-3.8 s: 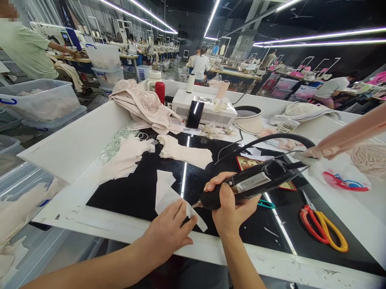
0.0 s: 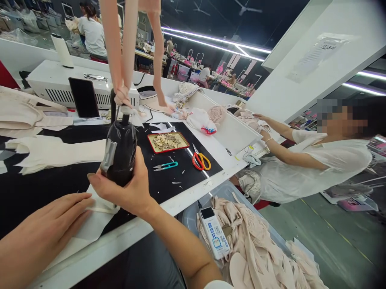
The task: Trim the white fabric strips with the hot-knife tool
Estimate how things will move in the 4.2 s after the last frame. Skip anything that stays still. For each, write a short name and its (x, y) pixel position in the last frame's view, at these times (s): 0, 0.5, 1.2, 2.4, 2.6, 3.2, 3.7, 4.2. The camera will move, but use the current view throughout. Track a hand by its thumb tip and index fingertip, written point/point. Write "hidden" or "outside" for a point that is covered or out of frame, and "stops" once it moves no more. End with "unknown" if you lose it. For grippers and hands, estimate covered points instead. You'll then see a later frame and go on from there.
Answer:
black hot-knife tool: (119, 153) (122, 156) (144, 158) (149, 168) (149, 169) (144, 169) (136, 168) (129, 165)
white fabric piece: hidden hidden (88, 227) (79, 230) (78, 231) (78, 231) (74, 234) (74, 233)
right hand: (71, 176)/(113, 159) (78, 175)/(113, 159) (115, 172)/(132, 151) (120, 182)/(136, 161) (120, 183)/(136, 162) (116, 182)/(132, 160) (110, 179)/(125, 160) (101, 177)/(119, 158)

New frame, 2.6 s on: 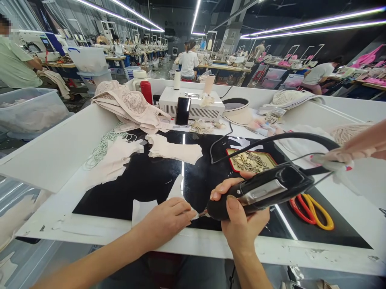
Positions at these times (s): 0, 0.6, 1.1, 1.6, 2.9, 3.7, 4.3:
black hot-knife tool: (262, 192) (260, 190) (246, 184) (240, 178) (227, 168) stops
left hand: (189, 218)/(197, 215) (184, 219)/(192, 218) (182, 218)/(192, 218) (183, 219)/(193, 218) (182, 222)/(188, 213) (180, 230)/(184, 212) (171, 200)/(180, 200)
right hand: (225, 191)/(241, 176) (225, 190)/(239, 173) (217, 183)/(230, 170) (210, 179)/(225, 166) (201, 169)/(216, 159) (200, 172)/(213, 162) (199, 173)/(213, 162)

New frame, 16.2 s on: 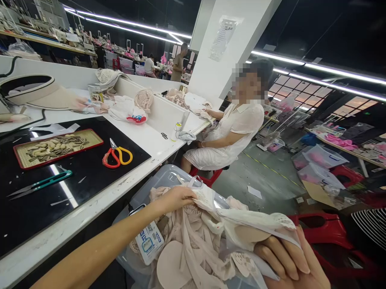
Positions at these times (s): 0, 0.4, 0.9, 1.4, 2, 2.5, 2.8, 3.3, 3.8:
cream lace bra: (235, 223) (233, 225) (229, 219) (220, 213) (222, 213) (222, 213) (222, 211) stops
left hand: (193, 202)/(198, 202) (191, 201)/(196, 206) (192, 201)/(195, 207) (198, 206)/(198, 212) (205, 209)/(202, 212) (199, 204)/(199, 208) (201, 202)/(200, 206) (200, 201)/(200, 203) (192, 211)/(198, 213)
right hand: (294, 229)/(302, 272) (301, 231)/(309, 253) (270, 217)/(269, 225) (218, 223)/(218, 210) (214, 206)/(212, 215) (215, 203)/(213, 214) (211, 204)/(209, 212) (202, 203)/(199, 209) (216, 214)/(213, 214)

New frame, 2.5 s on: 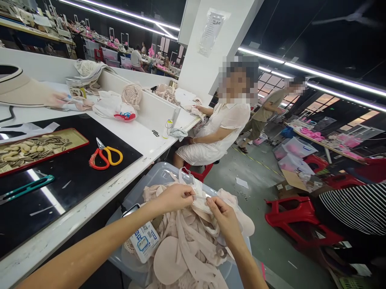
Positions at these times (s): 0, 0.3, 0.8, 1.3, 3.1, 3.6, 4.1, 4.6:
cream lace bra: (214, 206) (214, 205) (212, 204) (212, 203) (224, 202) (226, 196) (221, 192) (207, 182)
left hand: (192, 199)/(193, 203) (194, 197)/(193, 201) (193, 197)/(193, 199) (186, 207)/(192, 208) unknown
right hand: (207, 197)/(206, 208) (204, 199)/(202, 206) (195, 199)/(193, 204) (209, 207)/(205, 207) (233, 170)/(229, 170) (235, 163)/(230, 164) (234, 152)/(224, 154) (219, 143)/(210, 148)

